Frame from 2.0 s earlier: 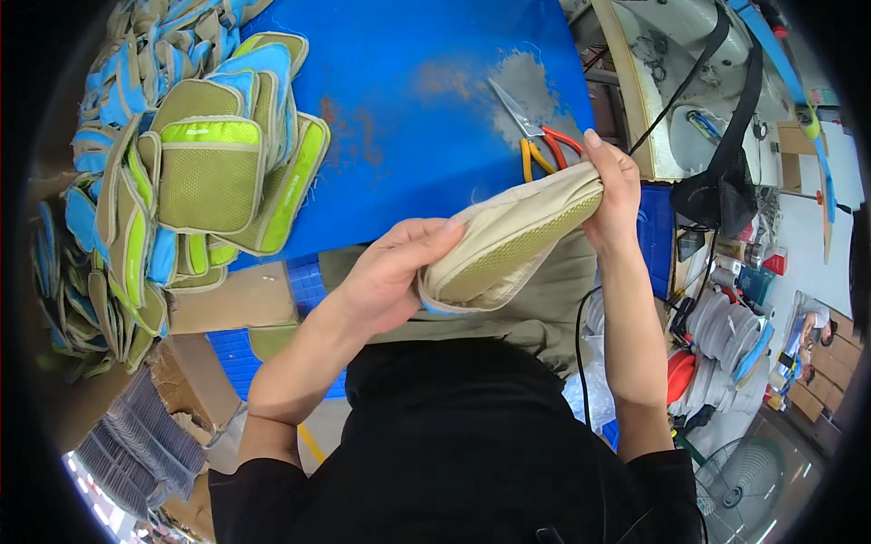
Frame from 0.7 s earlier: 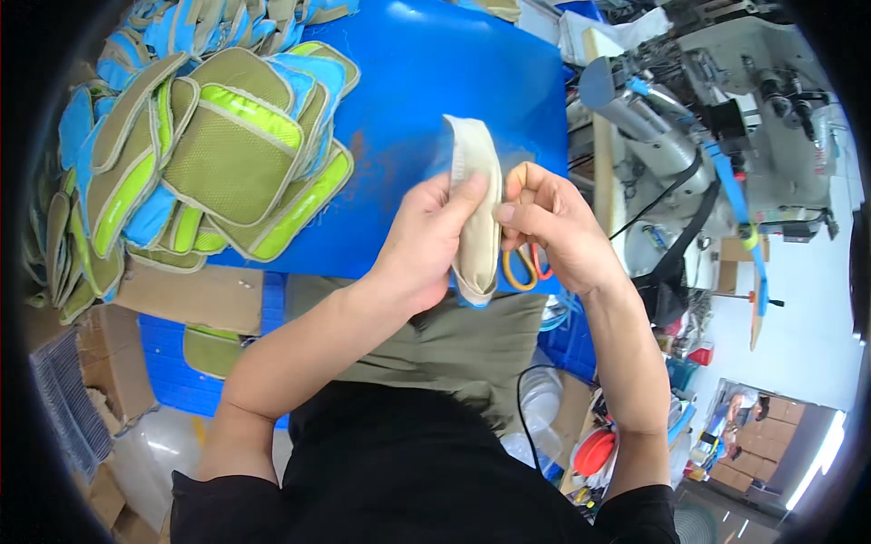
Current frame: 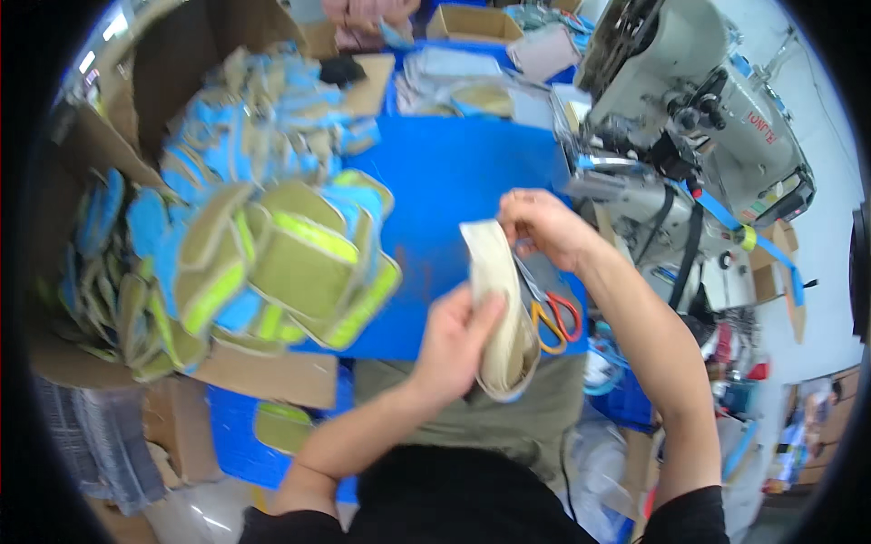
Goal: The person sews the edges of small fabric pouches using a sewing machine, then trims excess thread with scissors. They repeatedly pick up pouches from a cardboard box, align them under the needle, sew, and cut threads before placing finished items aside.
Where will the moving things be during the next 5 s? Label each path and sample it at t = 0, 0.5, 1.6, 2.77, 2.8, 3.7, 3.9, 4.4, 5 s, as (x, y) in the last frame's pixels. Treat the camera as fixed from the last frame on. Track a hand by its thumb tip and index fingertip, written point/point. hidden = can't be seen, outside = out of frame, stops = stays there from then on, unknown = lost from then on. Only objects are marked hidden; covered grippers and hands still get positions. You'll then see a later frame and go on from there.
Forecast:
olive mesh pouch with blue and beige sides: (501, 310) (474, 296) hidden hidden hidden hidden hidden hidden hidden
scissors with red and yellow handles: (540, 299) (540, 299) (540, 299) (540, 299) (540, 299) (638, 234) (630, 222) (595, 228) (581, 293)
blue and beige zippered fabric loop: hidden hidden hidden (470, 270) (467, 260) (504, 166) (508, 161) (515, 166) (506, 192)
left hand: (499, 297)/(514, 298) (420, 269)/(452, 257) (250, 144)/(231, 143) (386, 184)/(413, 174) (393, 193)/(423, 182) (562, 174)/(558, 163) (568, 172)/(559, 168) (565, 166)/(556, 159) (514, 148)/(520, 148)
right hand: (498, 213)/(505, 220) (555, 263)/(529, 266) (534, 452)/(543, 460) (529, 347)/(533, 325) (538, 332)/(547, 309) (663, 278)/(612, 229) (661, 260)/(609, 224) (586, 269)/(585, 227) (558, 330)/(585, 276)

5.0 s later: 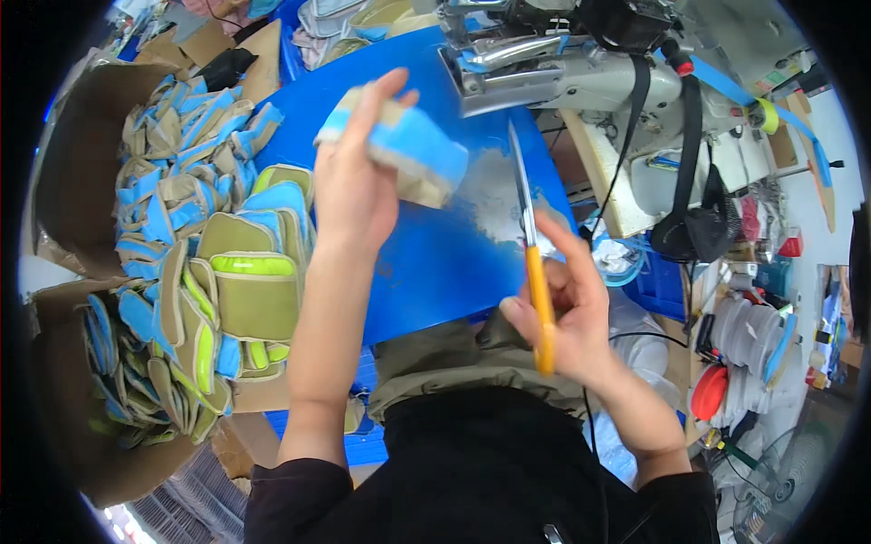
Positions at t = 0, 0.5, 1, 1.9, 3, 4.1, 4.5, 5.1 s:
scissors with red and yellow handles: (532, 248) (508, 232) stops
blue and beige zippered fabric loop: (395, 143) (391, 259) (414, 275) (416, 287) (436, 315) (435, 336) (461, 437) (430, 364)
left hand: (373, 89)/(396, 75) (346, 221)/(381, 202) (318, 164)/(338, 158) (334, 238)/(357, 216) (427, 321)/(424, 313) (429, 333)/(410, 338) (443, 454)/(442, 429) (166, 268)/(163, 244)
right hand: (513, 301)/(535, 219) (423, 323)/(423, 286) (489, 343)/(499, 340) (458, 316)/(455, 284) (463, 321)/(471, 310) (461, 332)/(461, 319) (523, 446)/(535, 424) (494, 392)/(482, 388)

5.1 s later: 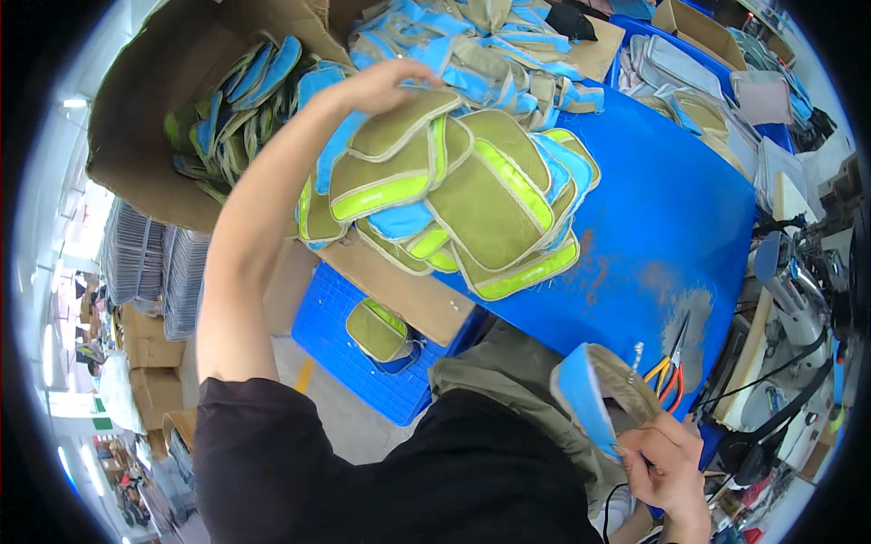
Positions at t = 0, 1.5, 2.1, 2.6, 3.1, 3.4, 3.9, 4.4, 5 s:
blue and beige zippered fabric loop: (603, 398) (551, 447) (637, 450) (655, 398) (657, 390) (661, 396) (664, 395) (683, 396) (733, 328)
olive mesh panel with lime stripe: (404, 124) (510, 141) (678, 377) (684, 352) (676, 355) (674, 365) (670, 368) (692, 367) (728, 397)
left hand: (424, 95)/(437, 77) (468, 77)/(460, 30) (633, 377)/(652, 359) (661, 384)/(658, 368) (663, 357)/(658, 347) (663, 361)/(656, 354) (659, 366)/(650, 361) (684, 356)/(680, 350) (757, 271)/(762, 243)
right hand: (624, 453)/(626, 445) (563, 484)/(565, 479) (667, 440)/(678, 439) (672, 413)/(681, 407) (674, 402)/(679, 398) (677, 404)/(680, 408) (678, 402)/(684, 416) (699, 403)/(705, 405) (760, 340)/(748, 317)

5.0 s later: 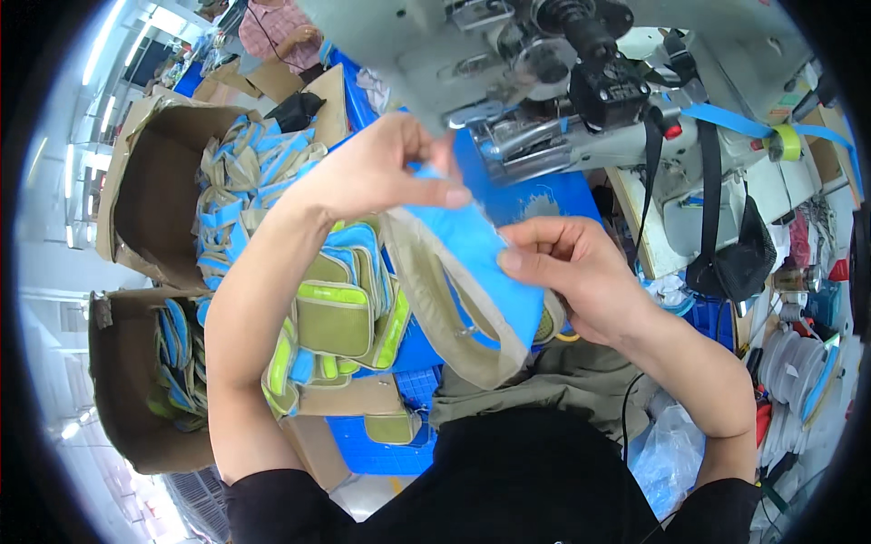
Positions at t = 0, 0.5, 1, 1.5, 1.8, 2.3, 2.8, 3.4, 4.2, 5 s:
blue and beige zippered fabric loop: (465, 279) (471, 219) (473, 213) (473, 202) (457, 185) (486, 263) (490, 233) (481, 255) (446, 259) (481, 209)
olive mesh panel with lime stripe: (547, 316) (533, 247) (526, 243) (514, 228) (499, 208) (537, 336) (532, 286) (521, 215) (513, 206) hidden
left hand: (458, 203)/(436, 181) (459, 84)/(474, 70) (437, 89)/(420, 61) (500, 160)/(500, 154) (459, 237)/(449, 221) (536, 368)/(540, 333) (398, 67)/(428, 68) (446, 220)/(485, 225) (447, 201)/(440, 198) (491, 232)/(501, 209)
right hand: (507, 258)/(487, 246) (506, 176)/(493, 173) (512, 169)/(497, 172) (509, 176)/(494, 181) (529, 249)/(523, 227) (522, 286)/(515, 248) (526, 292)/(515, 285) (501, 316)/(517, 333) (445, 327)/(468, 329) (496, 219)/(502, 201)

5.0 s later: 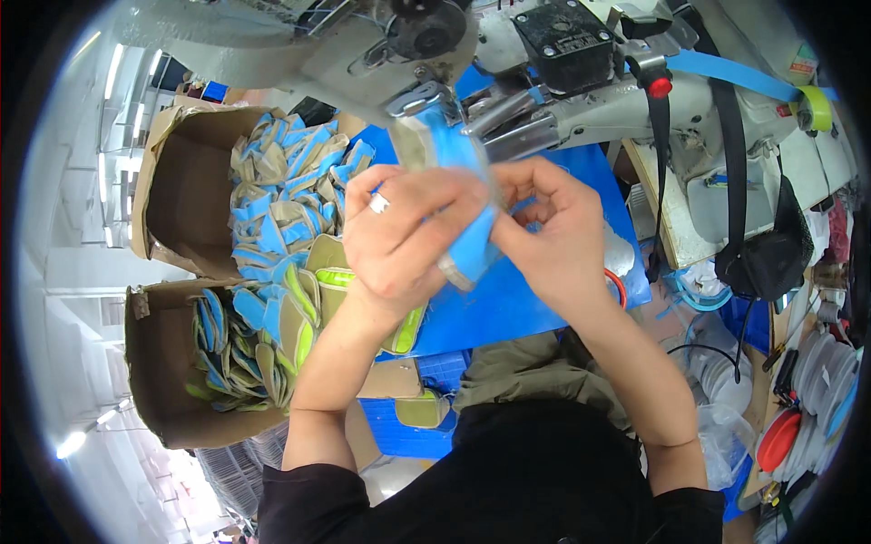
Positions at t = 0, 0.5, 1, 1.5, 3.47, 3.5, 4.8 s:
blue and beige zippered fabric loop: (460, 197) (467, 206) (469, 213) (428, 208) (474, 213) (475, 214) (451, 225)
olive mesh panel with lime stripe: hidden hidden hidden (467, 184) hidden hidden (491, 197)
left hand: (470, 221)/(474, 197) (475, 197)/(478, 173) (462, 175)/(465, 159) (445, 176)/(432, 153) (468, 186)/(475, 158) (467, 183)/(475, 154) (472, 211)/(475, 174)
right hand: (480, 207)/(488, 188) (481, 201)/(484, 181) (479, 243)/(479, 250) (457, 197)/(484, 182) (488, 190)/(483, 174) (489, 190)/(482, 175) (485, 213)/(483, 187)

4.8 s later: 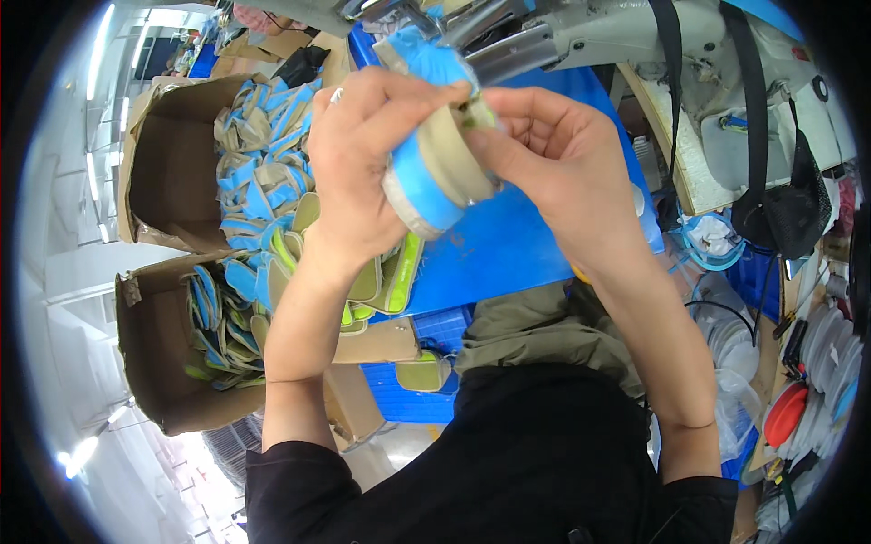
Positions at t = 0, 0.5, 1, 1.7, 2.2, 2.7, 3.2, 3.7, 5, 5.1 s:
blue and beige zippered fabric loop: (433, 156) (443, 136) (392, 117) (441, 138) (434, 111) (419, 110) (425, 116) (435, 114) (449, 136) (455, 140)
olive mesh panel with lime stripe: (479, 122) (481, 100) (459, 103) (478, 94) (477, 98) (465, 119) (467, 114) hidden (521, 191) (525, 188)
left hand: (458, 138)/(459, 96) (454, 127)/(455, 71) (409, 98)/(418, 59) (450, 138)/(455, 71) (414, 111)/(396, 62) (398, 71)/(424, 67) (435, 93)/(431, 76) (461, 95)/(444, 73) (480, 73)/(431, 46) (481, 65)/(434, 41)
right hand: (472, 140)/(470, 113) (467, 111)/(461, 84) (450, 113)/(453, 88) (464, 112)/(463, 95) (469, 101)/(478, 75) (448, 128)/(468, 103) (452, 122)/(464, 100) (471, 129)/(477, 105) (489, 119)/(479, 86) (488, 119)/(477, 91)

